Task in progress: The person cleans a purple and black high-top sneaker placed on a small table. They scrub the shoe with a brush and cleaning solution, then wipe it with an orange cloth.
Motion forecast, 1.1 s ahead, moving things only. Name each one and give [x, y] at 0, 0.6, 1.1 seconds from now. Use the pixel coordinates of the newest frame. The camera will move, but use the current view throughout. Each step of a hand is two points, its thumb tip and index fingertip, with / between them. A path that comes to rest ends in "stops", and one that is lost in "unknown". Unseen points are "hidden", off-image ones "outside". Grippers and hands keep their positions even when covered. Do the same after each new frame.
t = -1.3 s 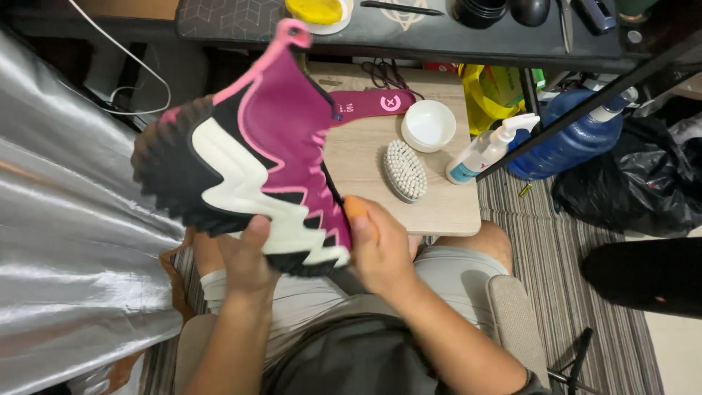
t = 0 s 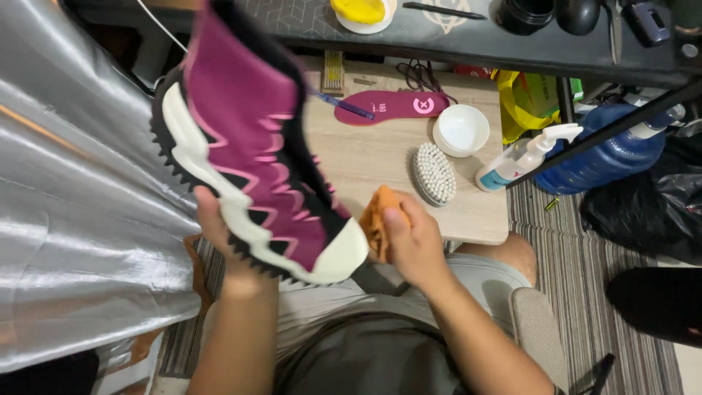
purple and black high-top sneaker: [258, 159] [290, 166] [300, 190]
orange cloth: [380, 219] [405, 162] [396, 92]
left hand: [205, 188]/[246, 150] [240, 165]/[277, 161] [254, 183]/[280, 164]
right hand: [390, 208]/[379, 198] [419, 137]/[412, 137] [407, 77]/[423, 74]

